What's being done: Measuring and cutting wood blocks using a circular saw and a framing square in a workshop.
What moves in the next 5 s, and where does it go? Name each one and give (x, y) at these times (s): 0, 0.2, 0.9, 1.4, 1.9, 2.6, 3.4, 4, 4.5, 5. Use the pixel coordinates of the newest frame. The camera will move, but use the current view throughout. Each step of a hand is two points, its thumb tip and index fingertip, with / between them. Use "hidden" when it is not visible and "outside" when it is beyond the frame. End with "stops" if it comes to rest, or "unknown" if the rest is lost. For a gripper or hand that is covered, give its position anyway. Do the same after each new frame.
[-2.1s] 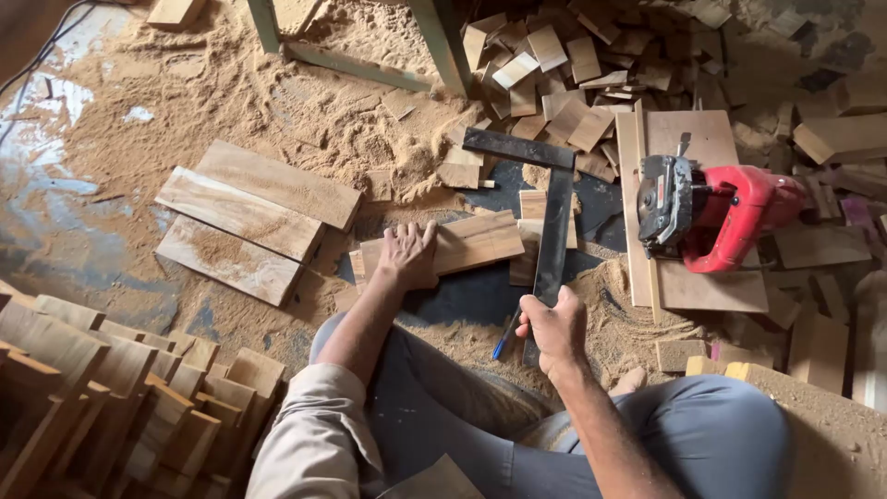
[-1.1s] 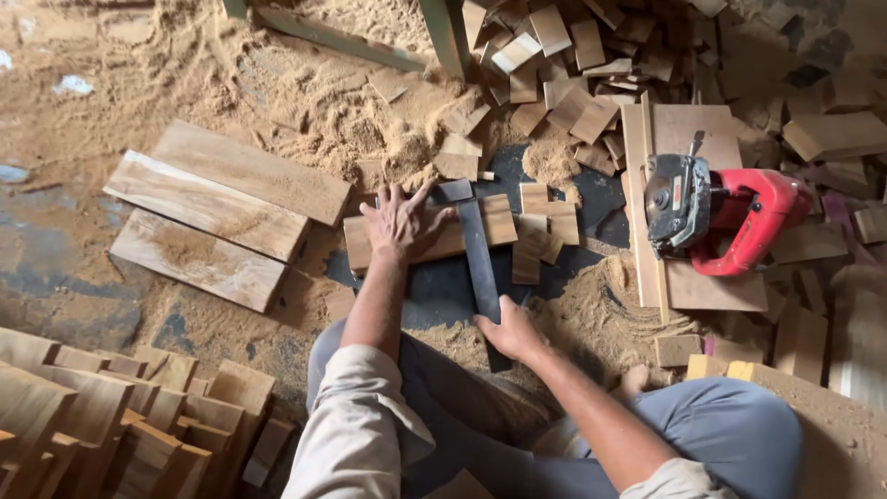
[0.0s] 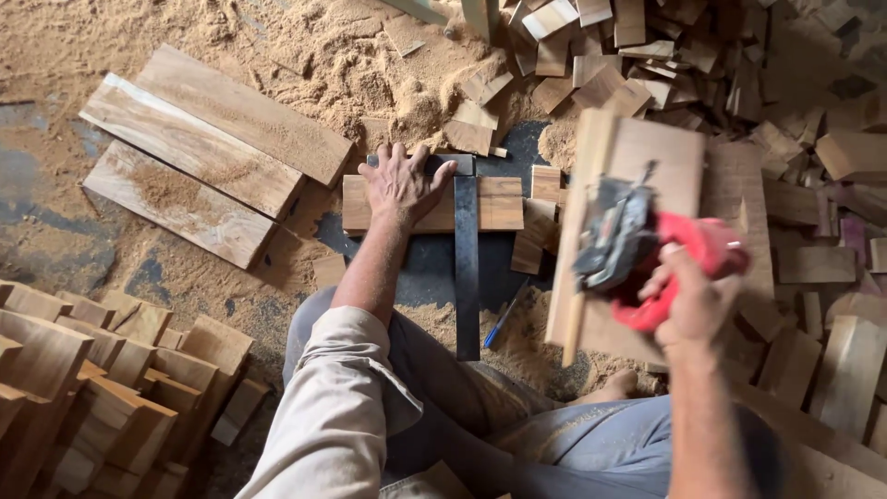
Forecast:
red circular saw with wooden base: (644, 247) (563, 262) (538, 253) (540, 249) (540, 245) (534, 223) (530, 201) (532, 175) (649, 204) (724, 203)
right hand: (671, 245)/(679, 230) (580, 273)/(581, 278) (560, 265)/(564, 267) (562, 262)/(566, 266) (562, 256)/(565, 260) (557, 234)/(558, 236) (552, 207)/(551, 211) (549, 170)/(548, 174) (692, 192)/(687, 194) (771, 200)/(765, 205)

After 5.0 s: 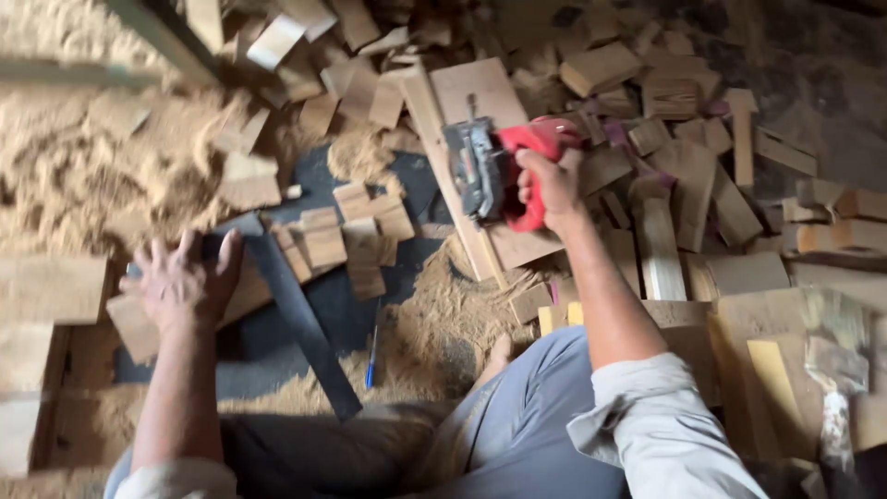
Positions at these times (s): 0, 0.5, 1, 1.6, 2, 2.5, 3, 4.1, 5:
black metal framing square: (288, 294) (300, 293) (292, 283) (264, 289) (347, 193) (427, 199) (426, 206) (394, 254) (308, 290)
red circular saw with wooden base: (502, 166) (492, 186) stops
short wooden plank: (208, 298) (208, 298) (208, 298) (208, 298) (193, 311) (238, 327) (234, 286) (269, 265) (243, 289)
left hand: (240, 239)/(199, 233) (250, 238)/(217, 229) (236, 228)/(200, 218) (209, 251)/(164, 231) (243, 260)/(272, 214) (293, 194)/(227, 133) (247, 277)/(158, 254) (273, 275)/(243, 222) (260, 249)/(220, 228)
right hand: (525, 154)/(525, 158) (491, 230)/(506, 244) (359, 306)/(385, 284) (280, 351)/(286, 350) (366, 331)/(371, 325) (427, 342)/(432, 334) (427, 344)/(428, 326) (415, 340)/(417, 333) (333, 346)/(345, 344)

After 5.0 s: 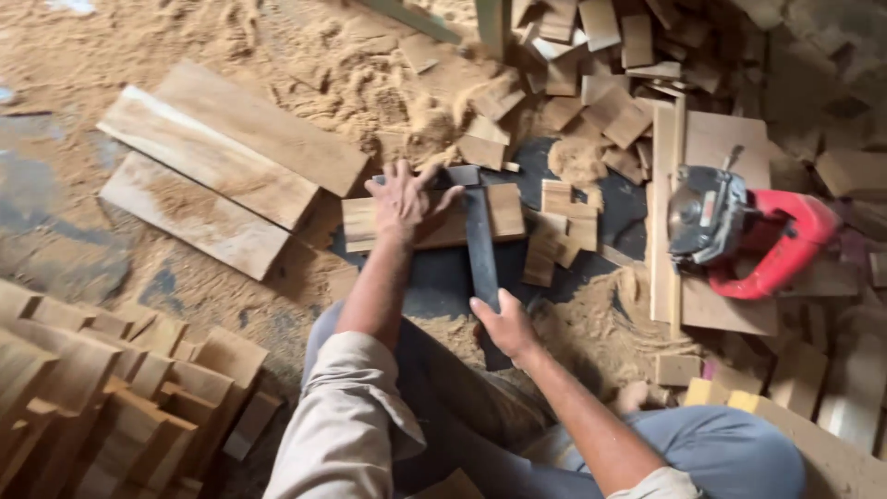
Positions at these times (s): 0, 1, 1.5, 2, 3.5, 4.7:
black metal framing square: (480, 243) (461, 237) (460, 242) (460, 243) (458, 241) (460, 232)
red circular saw with wooden base: (737, 226) (646, 240) (542, 253) (541, 248) (528, 213) (551, 173)
left hand: (461, 190)/(436, 160) (445, 173)/(413, 156) (443, 175)/(411, 162) (444, 177)/(412, 166) (439, 176)/(410, 171) (439, 168)/(411, 158)
right hand: (477, 301)/(486, 304) (673, 241)/(683, 225) (559, 263)/(557, 268) (559, 257)/(558, 268) (548, 213)/(548, 211) (586, 159)/(586, 152)

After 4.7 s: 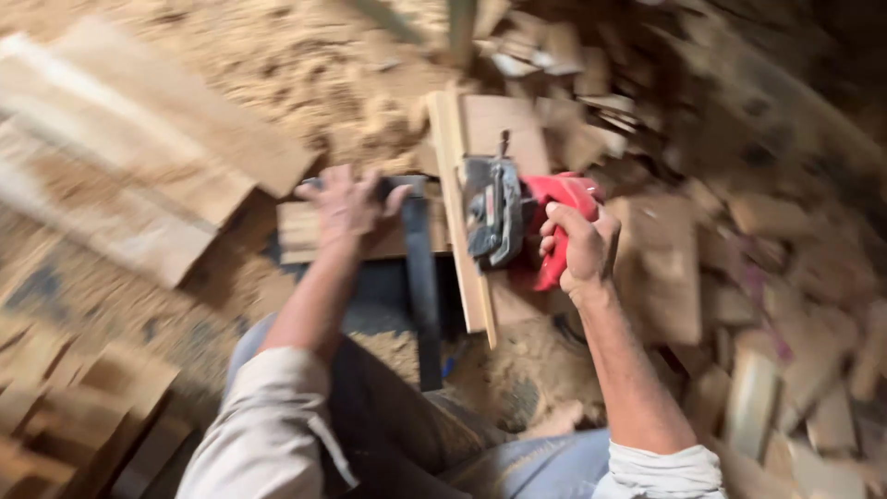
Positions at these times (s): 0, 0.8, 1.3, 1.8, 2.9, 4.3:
black metal framing square: (420, 261) (443, 271) (433, 272) (424, 270) (549, 237) (424, 294)
red circular saw with wooden base: (518, 215) (665, 289) stops
short wooden plank: (363, 229) (363, 229) (363, 229) (363, 229) (380, 241) (392, 272)
blue ballpoint pen: (449, 365) (449, 365) (449, 365) (449, 365) (480, 373) (471, 382)
left hand: (405, 194)/(375, 179) (432, 203)/(399, 184) (420, 201)/(385, 186) (410, 196)/(376, 180) (404, 271)/(407, 208) (410, 236)/(379, 204)

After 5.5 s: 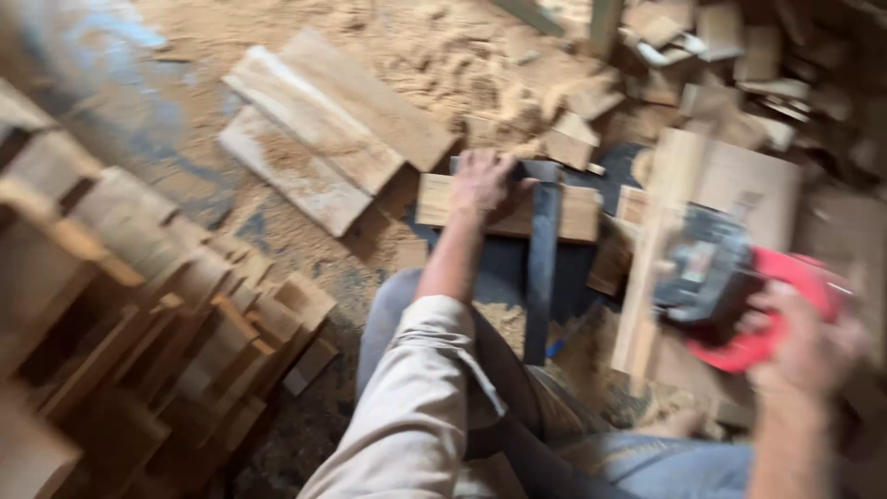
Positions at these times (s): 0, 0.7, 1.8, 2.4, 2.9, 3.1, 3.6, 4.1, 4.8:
red circular saw with wooden base: (728, 280) (620, 272) (620, 258) (617, 243) (616, 225) (616, 215) (609, 182) (783, 268) (856, 278)
right hand: (777, 298)/(787, 285) (637, 282)/(639, 282) (640, 271)/(638, 276) (638, 249)/(640, 245) (638, 226)/(639, 223) (636, 215)/(637, 208) (634, 173)/(634, 168) (851, 267)/(855, 247) outside

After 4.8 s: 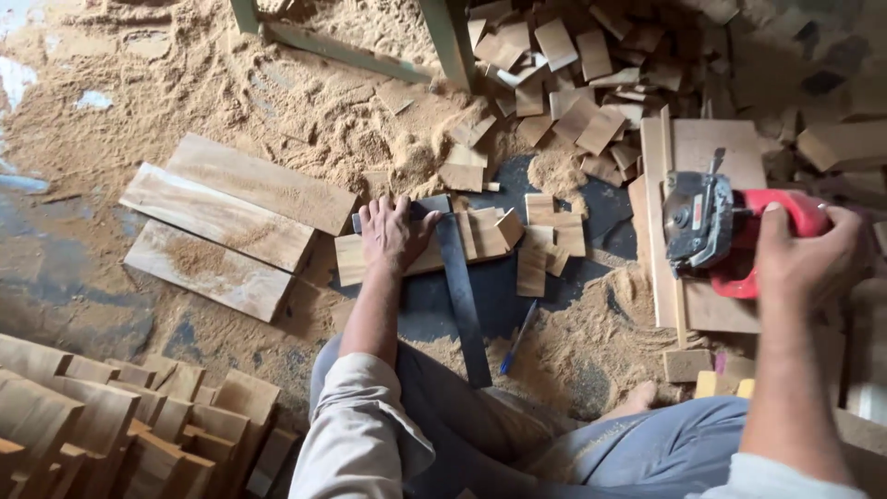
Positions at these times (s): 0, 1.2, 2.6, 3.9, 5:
black metal framing square: (456, 270) (460, 253) (534, 205) (558, 188) (445, 258)
short wooden plank: (405, 249) (405, 249) (418, 181) (399, 234) (399, 230)
blue ballpoint pen: (518, 337) hidden (496, 325) (502, 335) (495, 327)
left hand: (440, 213)/(405, 203) (440, 203)/(409, 190) (434, 259)/(420, 202) (405, 242)/(399, 204) (421, 200)/(396, 184)
right hand: (782, 210)/(812, 206) (457, 316)/(467, 311) (515, 271)/(518, 275) (525, 261)/(528, 265) (583, 253)/(618, 227)

